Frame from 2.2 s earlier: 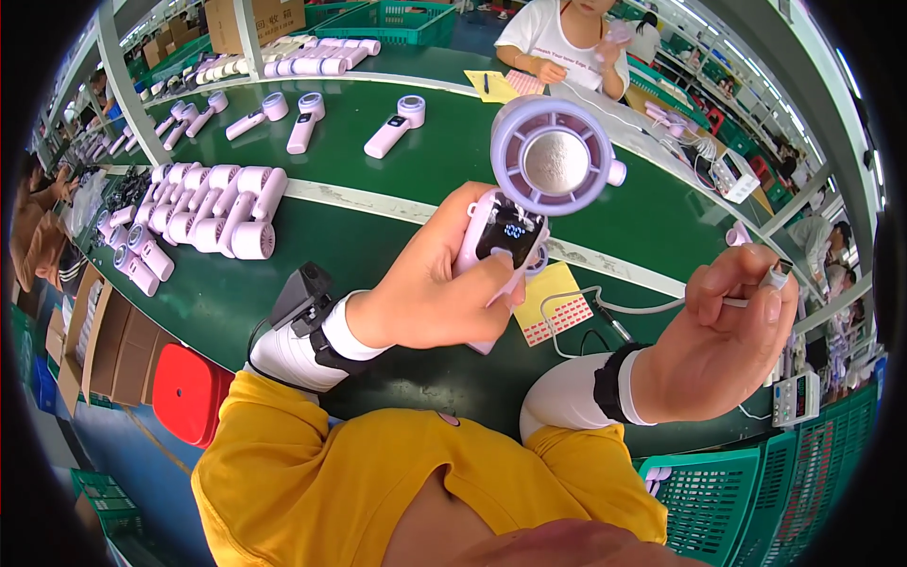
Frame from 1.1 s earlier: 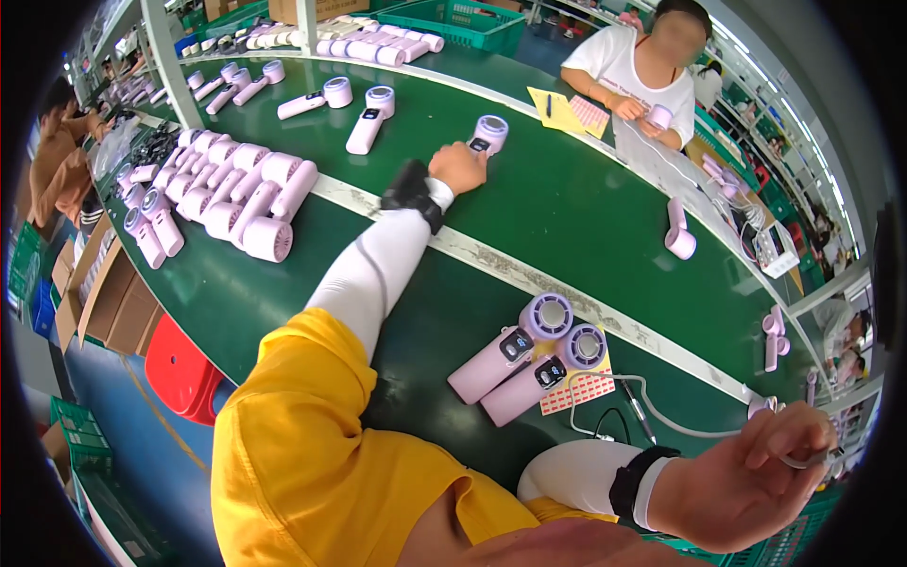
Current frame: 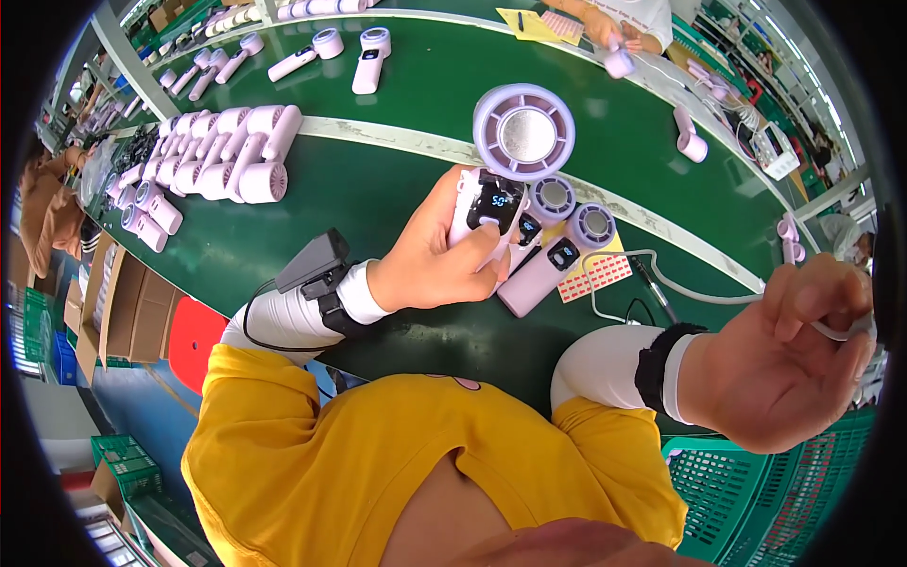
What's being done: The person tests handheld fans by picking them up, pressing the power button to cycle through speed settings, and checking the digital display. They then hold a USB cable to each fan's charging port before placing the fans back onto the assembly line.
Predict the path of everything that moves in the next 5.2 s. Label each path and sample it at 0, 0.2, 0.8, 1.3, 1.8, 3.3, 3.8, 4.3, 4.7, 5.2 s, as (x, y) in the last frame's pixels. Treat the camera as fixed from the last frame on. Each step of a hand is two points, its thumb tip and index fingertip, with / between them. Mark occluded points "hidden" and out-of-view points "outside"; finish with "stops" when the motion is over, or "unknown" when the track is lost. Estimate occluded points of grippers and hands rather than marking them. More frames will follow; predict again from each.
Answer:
lilac handheld fan: (499, 191) (500, 183) (482, 164) (473, 183) (510, 144) stops
lilac handheld fan: (305, 54) (305, 54) (305, 54) (305, 54) (305, 54) (513, 107) (534, 129) (543, 144) (571, 168) (604, 243)
white USB cable: (829, 332) (827, 321) (829, 306) (834, 306) (832, 272) (834, 343) (822, 270) (812, 202) (692, 74) (778, 221)
left hand: (483, 249)/(506, 185) (487, 248)/(511, 192) (485, 237)/(506, 194) (502, 207)/(483, 200) (358, 78)/(341, 80) (515, 182)/(536, 97) (521, 220)/(553, 118) (523, 239)/(563, 149) (537, 284)/(563, 218) (533, 256)/(552, 200)
right hand: (859, 350)/(853, 274) (860, 339)/(860, 267) (860, 330)/(851, 262) (860, 334)/(851, 259) (852, 288)/(832, 224) (853, 381)/(840, 288) (846, 306)/(816, 220) (826, 229)/(792, 175) (714, 143)/(691, 77) (823, 328)/(741, 122)

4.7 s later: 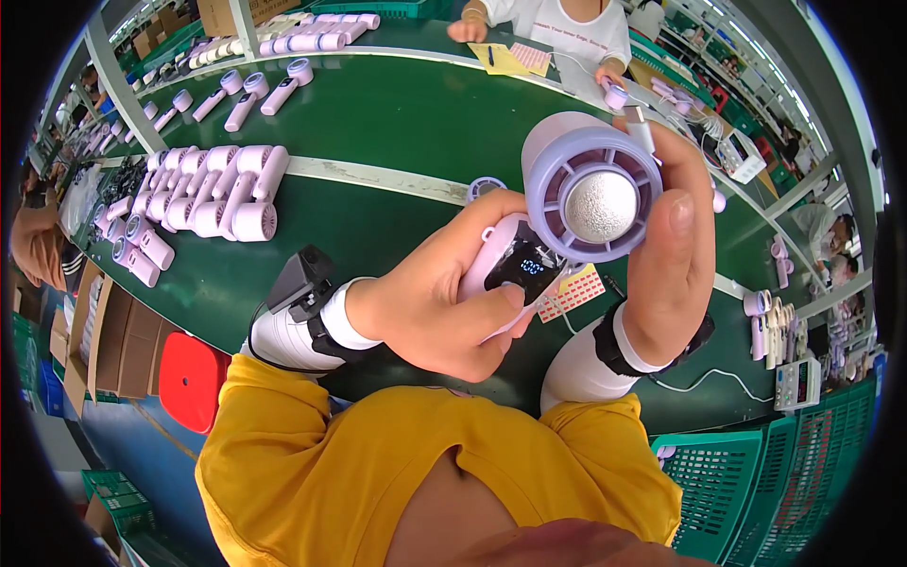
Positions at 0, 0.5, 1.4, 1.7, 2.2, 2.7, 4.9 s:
lilac handheld fan: (539, 248) (569, 295) (280, 120) (134, 392) (291, 165) (486, 203) (450, 108)
white USB cable: (641, 135) (702, 256) (724, 235) (767, 273) (664, 188) (566, 258) (730, 284)
left hand: (517, 316)/(535, 259) (511, 289)/(525, 241) (196, 168)/(361, 109) (216, 542)/(139, 371) (302, 224)/(374, 131) (478, 200)/(545, 161) (443, 121)/(439, 115)
right hand: (656, 195)/(641, 133) (737, 332)/(679, 175) (749, 219)/(700, 204) (809, 283)/(751, 237) (676, 201)/(656, 198) (595, 250)/(573, 282) (823, 295)/(810, 247)

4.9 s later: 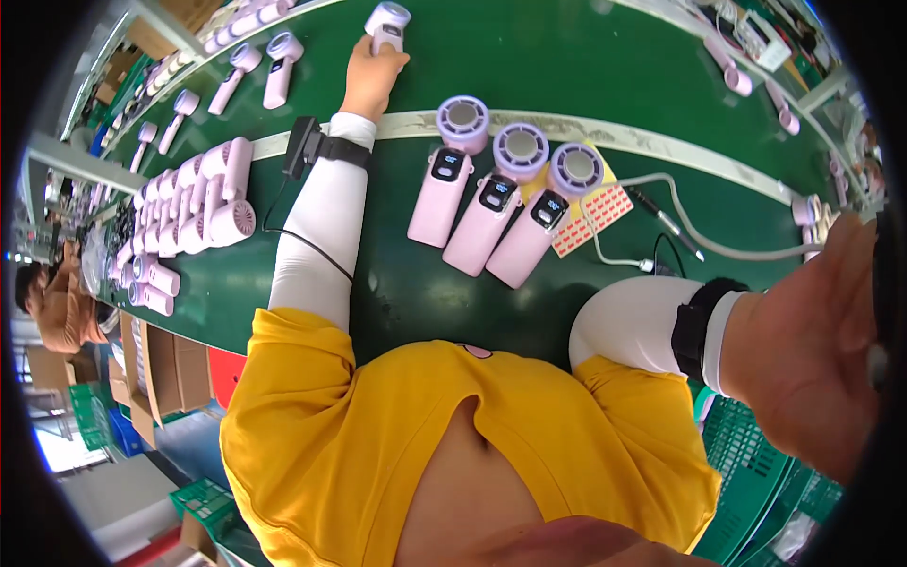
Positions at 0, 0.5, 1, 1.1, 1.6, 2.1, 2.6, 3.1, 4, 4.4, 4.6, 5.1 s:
lilac handheld fan: (446, 170) (446, 170) (446, 170) (446, 170) (440, 142) (519, 252) (450, 292) (208, 414) (222, 175) (224, 274) (168, 448) (98, 467)
lilac handheld fan: (384, 35) (416, 46) (423, 39) stops
white USB cable: (808, 249) (819, 268) (827, 282) (827, 279) (835, 198) (766, 55) (491, 74) (601, 26) (508, 108) (474, 252) (529, 253) (504, 283)
left hand: (401, 50)/(397, 44) (418, 73)/(395, 54) (430, 54)/(410, 51) (423, 64)/(405, 68) (459, 202)/(438, 181) (530, 288)/(473, 190) (476, 242)/(465, 194) (312, 361)/(460, 285) (289, 139)/(326, 56) (363, 208)/(453, 128) (371, 292)/(449, 136) (281, 258)/(442, 152)

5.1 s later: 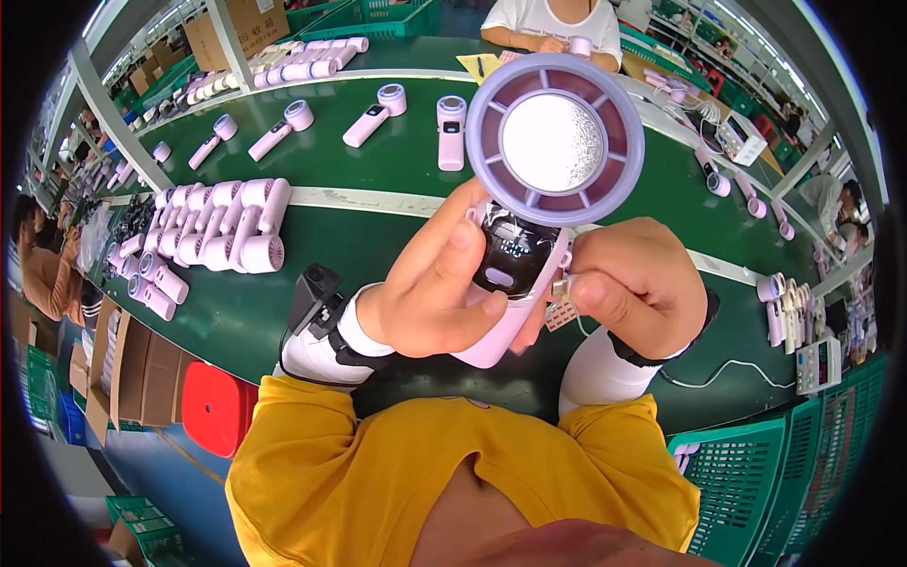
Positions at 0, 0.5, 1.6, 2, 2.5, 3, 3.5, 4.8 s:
lilac handheld fan: (507, 279) (507, 279) (507, 279) (507, 279) (507, 279) (528, 240) (555, 278) (153, 407)
lilac handheld fan: (519, 230) (515, 201) (255, 473) (479, 143) (526, 144) stops
white USB cable: (564, 288) (553, 224) (808, 264) (829, 326) (827, 327) (696, 142) (659, 193) (734, 187)
left hand: (486, 232)/(541, 211) (493, 255)/(521, 177) (335, 541)/(223, 516) (491, 167)/(484, 149) (521, 265)/(508, 249) (532, 296)/(516, 276) (528, 321)/(516, 269) (188, 501)/(106, 348)
right hand: (575, 274)/(582, 290) (562, 236)/(576, 270) (825, 284)/(801, 236) (842, 342)/(825, 305) (840, 341)/(825, 308) (726, 164)/(703, 147) (691, 242)/(619, 148) (743, 209)/(727, 177)

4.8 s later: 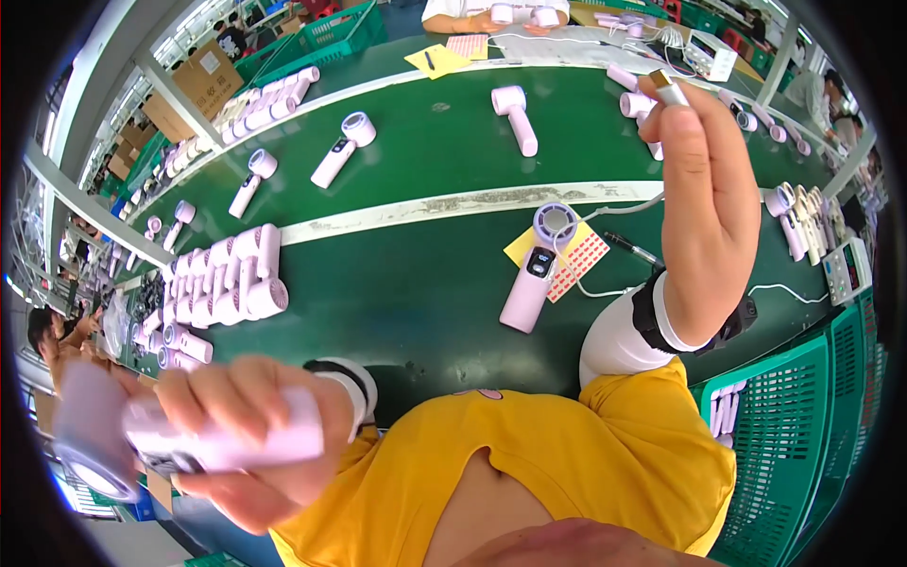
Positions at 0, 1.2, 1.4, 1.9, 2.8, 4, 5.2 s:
lilac handheld fan: (170, 432) (409, 209) (410, 226) (132, 374) (467, 108) stops
lilac handheld fan: (539, 266) (539, 266) (539, 266) (539, 266) (539, 266) (478, 327) (466, 217)
white USB cable: (670, 96) (462, 210) (460, 225) (678, 115) (810, 196) hidden (540, 110)
left hand: (209, 506)/(133, 399) (406, 274)/(414, 185) (433, 281)/(404, 187) (248, 542)/(196, 493) (478, 152)/(472, 153) (467, 263)/(445, 216) (510, 303)/(513, 236)
right hand: (685, 116)/(662, 88) (461, 227)/(481, 244) (470, 232)/(494, 252) (713, 104)/(674, 98) (838, 204)/(795, 178) (395, 168)/(424, 162) (602, 167)/(570, 52)

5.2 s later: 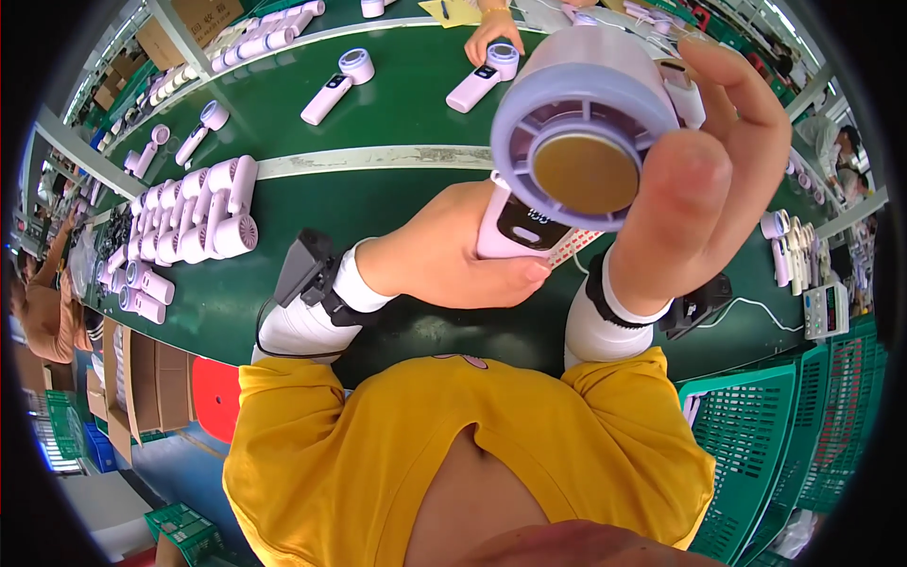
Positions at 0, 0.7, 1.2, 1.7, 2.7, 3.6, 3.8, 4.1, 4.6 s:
lilac handheld fan: (553, 184) outside (409, 78) (489, 127) (469, 98) (104, 464) (369, 44) (524, 59) (534, 78)
lilac handheld fan: (337, 85) (337, 85) (337, 85) (337, 85) (337, 85) (337, 85) (337, 85) (337, 85) (485, 67)
white USB cable: (683, 99) (782, 133) (540, 107) (553, 191) (529, 129) (819, 186) (798, 251) (850, 355) (855, 344)
left hand: (538, 282)/(554, 210) outside/(183, 566) (412, 101)/(410, 16) (455, 163)/(515, 87) (485, 187)/(442, 59) (258, 459)/(193, 360) (420, 118)/(390, 75) (536, 100)/(527, 77) (458, 92)/(446, 90)
right hand: (761, 195)/(709, 54) (802, 149)/(762, 92) (560, 123)/(543, 146) (566, 197)/(576, 217) (530, 147)/(539, 174) (842, 204)/(813, 164) (859, 277)/(841, 245) (855, 385)/(854, 346) (857, 359)/(849, 329)

